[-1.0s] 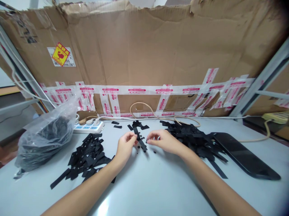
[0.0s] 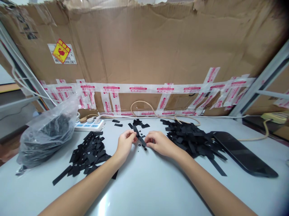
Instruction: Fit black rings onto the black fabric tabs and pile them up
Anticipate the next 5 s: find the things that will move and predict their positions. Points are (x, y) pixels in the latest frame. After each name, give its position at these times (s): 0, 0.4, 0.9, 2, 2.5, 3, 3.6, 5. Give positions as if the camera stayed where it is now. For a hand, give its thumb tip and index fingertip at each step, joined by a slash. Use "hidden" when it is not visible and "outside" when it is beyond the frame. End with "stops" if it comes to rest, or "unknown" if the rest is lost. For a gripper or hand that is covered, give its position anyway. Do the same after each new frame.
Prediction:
black fabric tab: (140, 137) (140, 137) (143, 139) stops
left hand: (137, 133)/(137, 136) (138, 134)/(137, 136) (142, 136)/(142, 139) stops
right hand: (148, 145)/(146, 146) (147, 139)/(146, 143) (143, 133)/(141, 136) (143, 133)/(143, 135) (149, 128)/(149, 132) (146, 134)/(145, 136) (146, 135)/(143, 136) (154, 130)/(153, 133)

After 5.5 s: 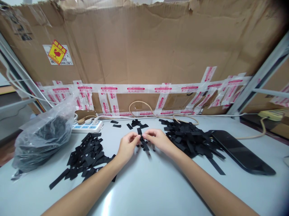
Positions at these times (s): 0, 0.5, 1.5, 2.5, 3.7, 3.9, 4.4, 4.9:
black fabric tab: (143, 139) (143, 139) (145, 145) (178, 124) hidden hidden hidden hidden
black fabric tab: (129, 127) (129, 127) (129, 127) (129, 126) (126, 133) (126, 130) (129, 131) (134, 133)
left hand: (141, 136)/(141, 139) (141, 136)/(140, 139) (143, 140)/(142, 144) (130, 134)/(134, 131) (124, 133)/(128, 133) (126, 128)/(128, 125) (130, 130)/(129, 125) (138, 134)/(134, 132)
right hand: (143, 135)/(143, 139) (156, 128)/(156, 133) (146, 140)/(145, 141) (176, 125)/(176, 122) (136, 140)/(136, 143) (138, 139)/(138, 142) (139, 139)/(136, 142) (141, 138)/(136, 140)

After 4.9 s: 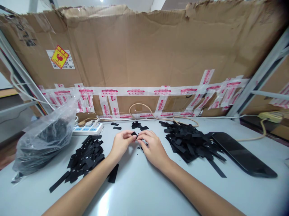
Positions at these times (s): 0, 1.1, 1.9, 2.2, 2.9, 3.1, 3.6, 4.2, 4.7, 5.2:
black fabric tab: (134, 135) (139, 141) (142, 140) (141, 138) (140, 138) (141, 135) (136, 136) (136, 136) stops
left hand: (138, 137)/(135, 134) (141, 138)/(142, 136) (142, 138)/(143, 138) (141, 137)/(140, 139) (140, 134)/(142, 139) (141, 137)/(140, 138) (137, 136)/(136, 138) (137, 137)/(137, 138) stops
right hand: (141, 140)/(137, 143) (141, 136)/(140, 135) (142, 135)/(141, 133) (141, 135)/(141, 130) (146, 136)/(139, 137) (145, 137)/(138, 139) (149, 143)/(146, 144) (147, 143)/(143, 141) (146, 143)/(145, 145) (145, 141)/(144, 145)

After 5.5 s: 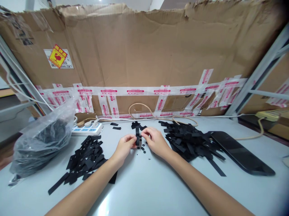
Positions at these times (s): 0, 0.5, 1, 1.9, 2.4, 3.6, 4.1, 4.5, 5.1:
black fabric tab: (138, 137) (138, 136) (138, 135) (140, 142) (144, 141) (187, 125) hidden hidden hidden
black fabric tab: hidden hidden hidden hidden hidden hidden (133, 125) (126, 124) (118, 124)
black fabric tab: hidden hidden hidden hidden hidden hidden hidden (131, 125) (129, 137)
left hand: (138, 138)/(137, 139) (139, 137)/(139, 138) (140, 137)/(139, 138) (139, 145)/(139, 146) (143, 144)/(141, 146) (132, 140)/(136, 136) (131, 128)/(133, 125) (123, 128)/(126, 127) (121, 127)/(122, 124)
right hand: (143, 134)/(142, 137) (141, 136)/(138, 139) (142, 135)/(140, 133) (144, 142)/(143, 144) (145, 134)/(144, 139) (187, 125)/(185, 126) (165, 130)/(163, 132) (154, 138)/(152, 141) (133, 146)/(127, 144)

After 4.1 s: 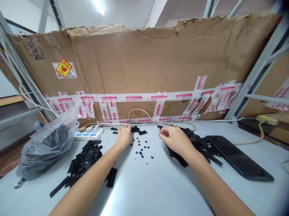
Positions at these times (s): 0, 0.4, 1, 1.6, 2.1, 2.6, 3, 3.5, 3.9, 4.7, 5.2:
black fabric tab: (132, 130) (125, 129) (117, 129) (126, 137) (130, 138) (122, 137) (121, 137) (120, 136) (125, 139) (136, 147) (137, 146)
black fabric tab: hidden (130, 130) (127, 142) (126, 146) (129, 145) (127, 144) (126, 144) (127, 144) (127, 144) hidden hidden
left hand: (130, 133)/(132, 130) (122, 133)/(125, 132) (120, 132)/(121, 129) (126, 135)/(126, 131) (129, 136)/(130, 136) (122, 132)/(116, 127) (123, 133)/(120, 129) (122, 133)/(119, 130) (127, 135)/(125, 135) (138, 142)/(138, 143) (138, 141)/(138, 140)
right hand: (162, 135)/(160, 137) (151, 143)/(149, 146) (131, 151)/(126, 149) (133, 149)/(131, 153) (134, 149)/(133, 153) (128, 154)/(123, 153) (128, 155)/(122, 154) (127, 156)/(124, 160) (135, 147)/(129, 150) (138, 143)/(140, 141) (137, 142)/(139, 139)

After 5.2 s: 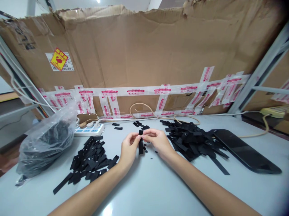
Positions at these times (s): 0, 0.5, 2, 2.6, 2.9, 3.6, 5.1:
black fabric tab: (141, 142) (147, 139) (138, 131) (140, 134) (141, 133) (143, 134) (165, 117)
small black ring: hidden hidden (151, 142) (145, 132) (142, 130) hidden hidden
left hand: (142, 136)/(141, 135) (148, 133)/(148, 137) (136, 128)/(137, 131) (139, 129)/(140, 133) (140, 130)/(141, 133) (141, 131)/(145, 133) (132, 128)/(136, 127)
right hand: (141, 137)/(143, 134) (146, 133)/(149, 131) (154, 142)/(153, 144) (146, 133)/(147, 133) (143, 130)/(144, 128) (144, 131)/(144, 129) (168, 119)/(167, 121)

